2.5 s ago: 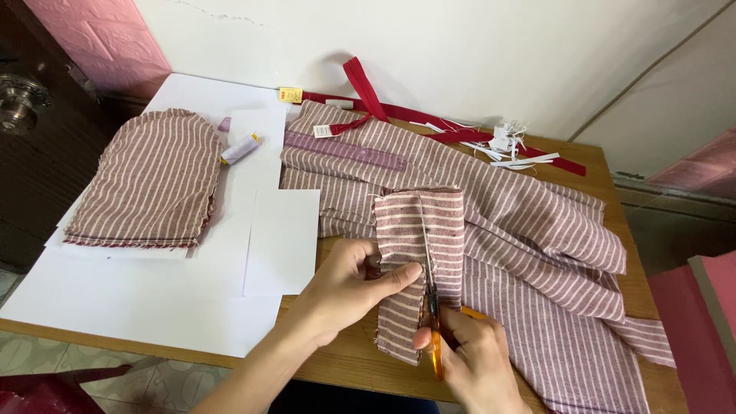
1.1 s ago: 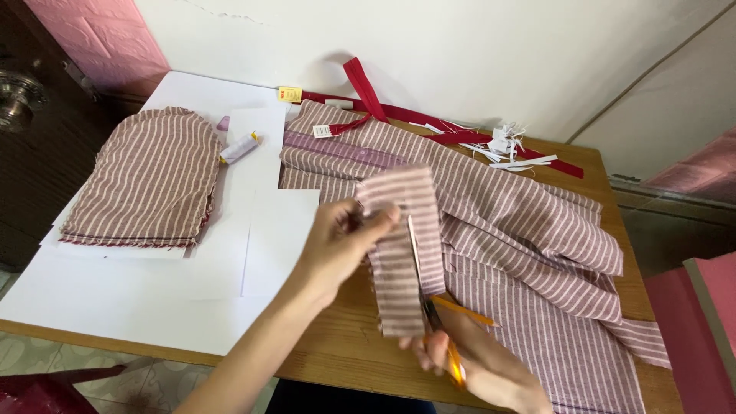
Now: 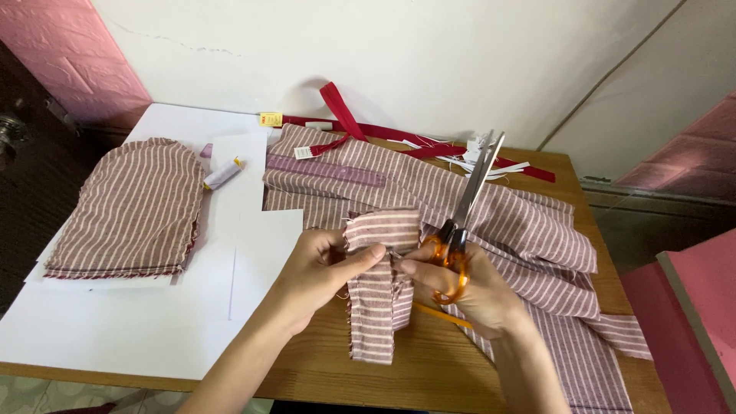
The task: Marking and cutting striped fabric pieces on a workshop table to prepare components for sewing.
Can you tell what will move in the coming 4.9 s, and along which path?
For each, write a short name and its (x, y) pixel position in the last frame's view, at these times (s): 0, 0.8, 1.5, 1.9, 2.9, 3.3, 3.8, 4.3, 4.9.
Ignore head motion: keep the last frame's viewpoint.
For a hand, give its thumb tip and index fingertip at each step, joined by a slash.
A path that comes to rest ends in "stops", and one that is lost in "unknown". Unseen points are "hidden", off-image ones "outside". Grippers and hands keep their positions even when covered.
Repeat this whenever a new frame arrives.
striped fabric strip with slit: (377, 276) (372, 267) (360, 287) (355, 284) stops
orange-handled scissors: (455, 228) (461, 189) (428, 289) (392, 272) (383, 263) (379, 263) (380, 259) (380, 259) (386, 265)
thin frayed fabric scrap: hidden (380, 233) (360, 222) (368, 229) (357, 221) (342, 236) (349, 243) (347, 237) (341, 219)
left hand: (384, 253)/(374, 266) (378, 238)/(371, 236) (364, 220)/(367, 217) (362, 232)/(368, 220) (359, 221)/(362, 217) (330, 257)/(339, 242) (342, 249)/(348, 245) (339, 247)/(346, 243) (335, 215)/(342, 209)
right hand: (407, 271)/(406, 270) (426, 221)/(418, 242) (426, 330)/(467, 306) (392, 299)/(446, 296) (396, 293)/(431, 285) (398, 296)/(431, 279) (394, 295)/(427, 272) (393, 293)/(429, 279) (399, 298)/(432, 290)

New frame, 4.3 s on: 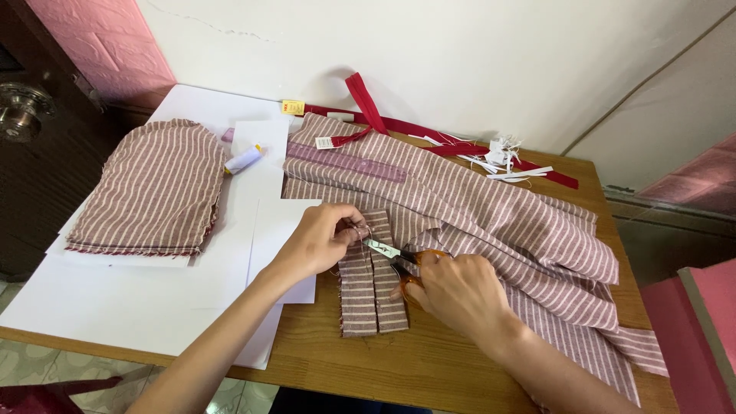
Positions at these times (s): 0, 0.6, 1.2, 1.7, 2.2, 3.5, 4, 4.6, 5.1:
striped fabric strip with slit: (371, 278) (371, 278) (371, 278) (371, 278) (370, 275) (385, 218) (384, 208) (378, 227) (406, 231)
orange-handled scissors: (397, 255) (404, 262) (583, 274) (567, 304) (445, 291) (488, 305) stops
thin frayed fabric scrap: (362, 231) (359, 213) (462, 110) (457, 144) stops
left hand: (355, 240)/(362, 237) (354, 208)/(361, 202) (463, 125)/(456, 108) (349, 250)/(327, 225) (367, 253)/(351, 239) (377, 210)/(371, 200) (366, 207)/(364, 200) (379, 219)/(372, 202) (389, 210)/(400, 209)
right hand: (407, 291)/(443, 279) (413, 296)/(446, 290) (561, 296)/(581, 326) (577, 320)/(541, 327) (464, 320)/(435, 355) (396, 278)/(413, 249) (395, 271)/(389, 250) (415, 254)/(425, 237) (390, 249)/(417, 176)

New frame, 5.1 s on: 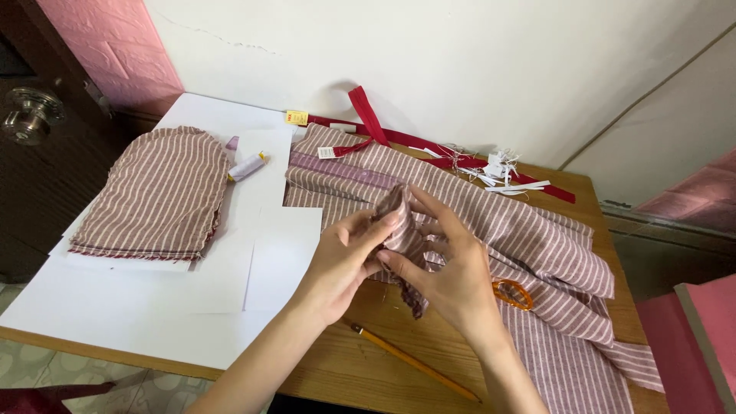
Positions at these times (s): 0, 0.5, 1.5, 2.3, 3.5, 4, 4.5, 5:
striped fabric strip with slit: (403, 241) (418, 244) (408, 256) (404, 282) (382, 282) (368, 284) (366, 277) (363, 275)
left hand: (387, 221)/(398, 220) (311, 227)/(314, 230) (313, 235)/(304, 237) (328, 263)/(317, 208) (428, 275)/(422, 271) (428, 268)/(421, 263) (418, 254)/(399, 256) (418, 249)/(397, 255)
right hand: (388, 259)/(415, 189) (516, 263)/(538, 237) (523, 276)/(523, 259) (493, 294)/(485, 260) (461, 280)/(459, 214) (447, 278)/(450, 221) (489, 241)/(481, 232) (485, 255)/(480, 240)

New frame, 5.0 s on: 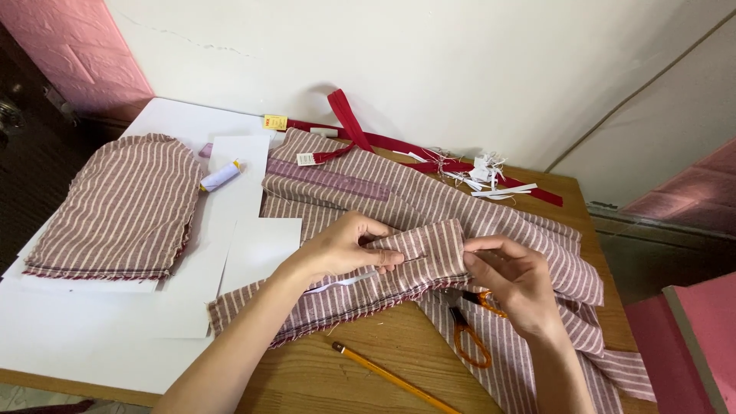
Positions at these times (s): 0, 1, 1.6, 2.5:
striped fabric strip with slit: (345, 290) (345, 291) (416, 217) (418, 204)
left hand: (403, 262)/(381, 268) (399, 281)/(395, 256) (313, 194)/(284, 191) (306, 158)/(302, 163)
right hand: (472, 266)/(467, 250) (469, 285)/(463, 284) (541, 255)/(537, 244) (550, 243)/(544, 240)

